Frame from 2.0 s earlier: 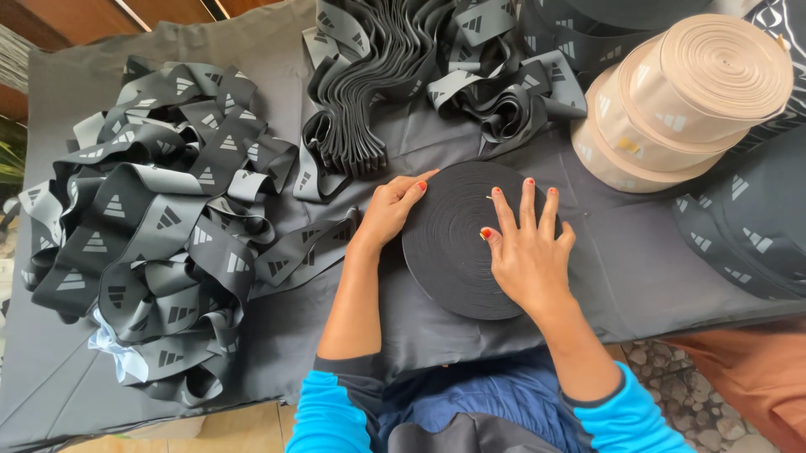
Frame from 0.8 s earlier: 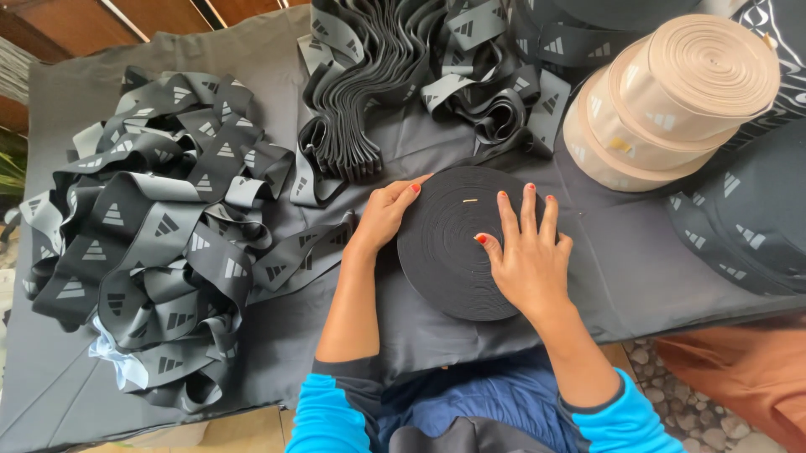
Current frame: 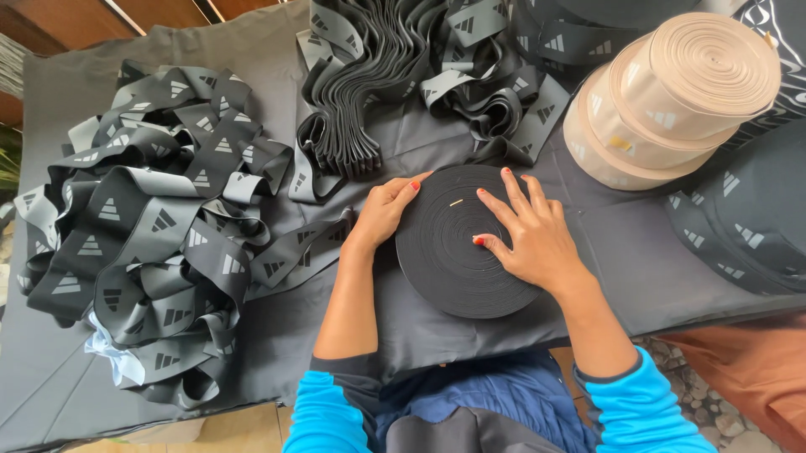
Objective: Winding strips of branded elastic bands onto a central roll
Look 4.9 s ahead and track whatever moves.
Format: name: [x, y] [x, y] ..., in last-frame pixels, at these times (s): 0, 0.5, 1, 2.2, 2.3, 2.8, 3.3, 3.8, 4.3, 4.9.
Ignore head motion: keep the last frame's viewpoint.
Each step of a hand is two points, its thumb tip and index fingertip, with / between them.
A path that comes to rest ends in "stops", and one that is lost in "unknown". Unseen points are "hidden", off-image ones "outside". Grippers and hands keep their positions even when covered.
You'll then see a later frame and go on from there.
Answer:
loose gray logo elastic strip: [516, 113] [516, 113] [516, 113] [517, 139] [525, 147] [607, 131] [534, 133] stops
right hand: [478, 237]/[480, 192] [476, 233]/[501, 189] [519, 190]/[514, 174] [532, 170]/[553, 143] [535, 197]/[550, 142] [716, 123]/[702, 85] [499, 227]/[506, 163] [515, 210]/[544, 179] [467, 244]/[490, 199] [468, 249]/[469, 201]

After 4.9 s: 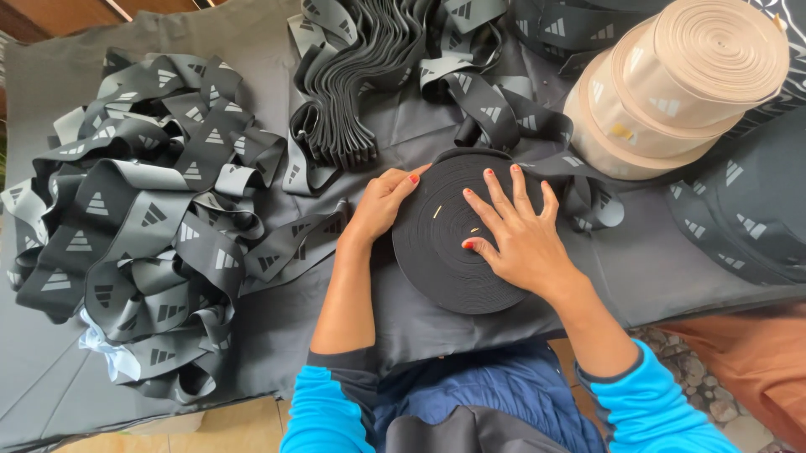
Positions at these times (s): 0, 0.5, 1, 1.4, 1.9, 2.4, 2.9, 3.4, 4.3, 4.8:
loose gray logo elastic strip: [542, 128] [542, 128] [542, 128] [517, 96] [532, 112] stops
right hand: [465, 242]/[467, 193] [480, 194]/[495, 152] [470, 179]/[472, 148] [525, 96]/[506, 105] [484, 188]/[501, 146] [474, 226]/[487, 189] [473, 228]/[466, 186] [468, 214]/[490, 167] [464, 219]/[472, 170] [467, 234]/[486, 188]

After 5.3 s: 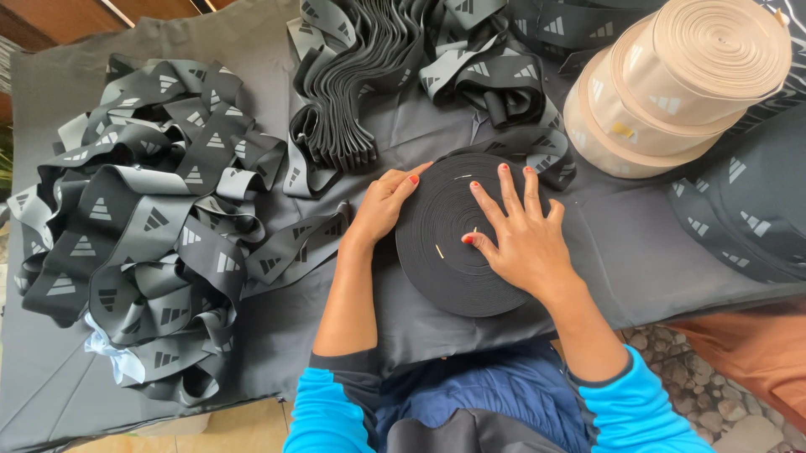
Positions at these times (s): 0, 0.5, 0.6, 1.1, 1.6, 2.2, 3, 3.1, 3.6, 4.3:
loose gray logo elastic strip: [526, 113] [526, 113] [526, 113] [526, 113] [526, 113] [528, 126] [560, 156] [567, 158] [520, 120] [520, 120]
right hand: [466, 237]/[475, 186] [455, 218]/[462, 164] [450, 217]/[454, 169] [477, 234]/[500, 193] [478, 232]/[481, 188] [526, 144]/[526, 156] [633, 163]/[639, 172] [651, 164]/[650, 183] [507, 224]/[534, 182] [479, 230]/[488, 179]

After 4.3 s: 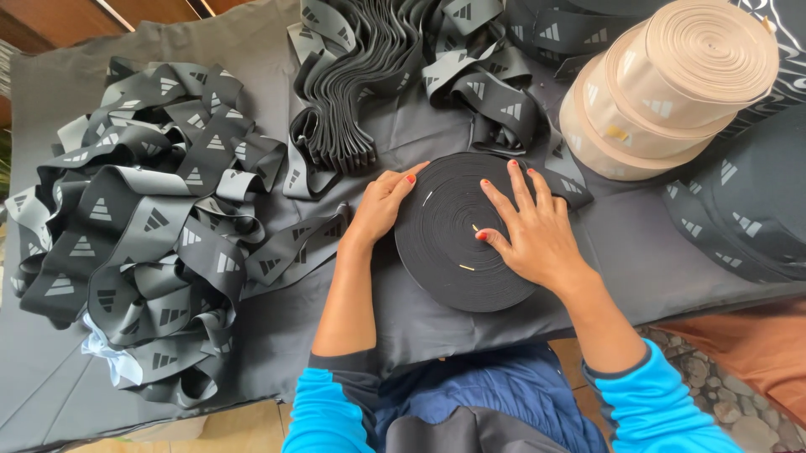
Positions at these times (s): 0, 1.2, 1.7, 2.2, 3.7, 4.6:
right hand: [478, 232]/[486, 181] [467, 232]/[480, 180] [466, 237]/[485, 187] [469, 234]/[476, 182] [502, 269]/[513, 190] [480, 227]/[497, 182]

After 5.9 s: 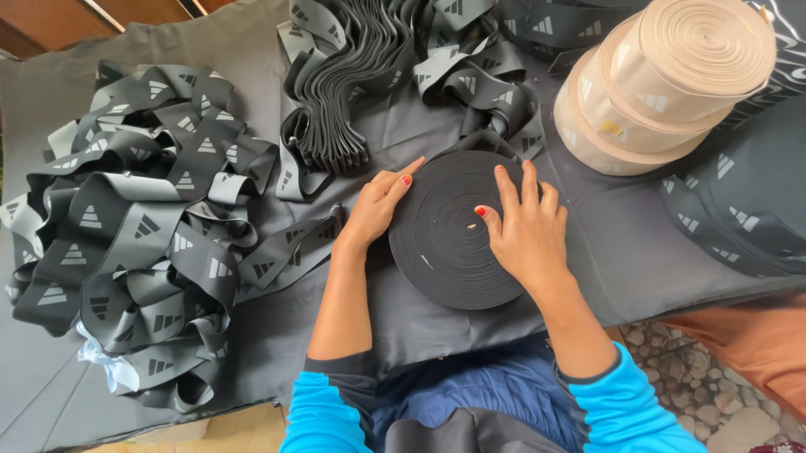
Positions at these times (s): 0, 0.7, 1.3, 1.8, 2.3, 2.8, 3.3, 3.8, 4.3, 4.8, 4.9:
loose gray logo elastic strip: [504, 113] [504, 113] [497, 120] [502, 128] [591, 119] [596, 144] [533, 124] [545, 133] [560, 156] [563, 162] [563, 162]
right hand: [480, 209]/[503, 170] [488, 192]/[484, 162] [521, 147]/[508, 127] [532, 115]/[542, 111] [716, 42]/[651, 57] [658, 77]/[685, 39] [490, 116]/[500, 146] [540, 90]/[532, 76] [594, 182]/[584, 196] [444, 203]/[445, 150] [423, 213]/[420, 162]

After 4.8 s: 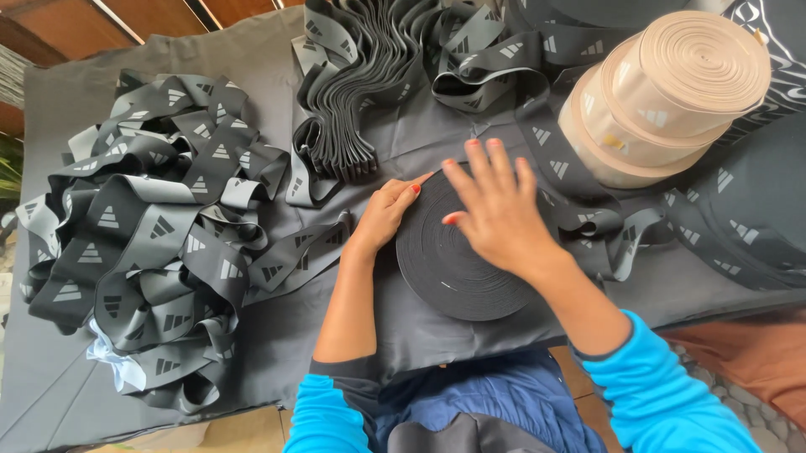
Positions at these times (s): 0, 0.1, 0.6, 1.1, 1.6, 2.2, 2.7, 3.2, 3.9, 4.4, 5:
right hand: [449, 212]/[452, 160] [429, 221]/[427, 171] [485, 205]/[516, 165] [477, 232]/[494, 189] [451, 219]/[462, 166] [475, 231]/[498, 191] [471, 232]/[467, 191] [441, 235]/[447, 188] [472, 233]/[482, 193] [448, 229]/[456, 181] [473, 221]/[491, 183]

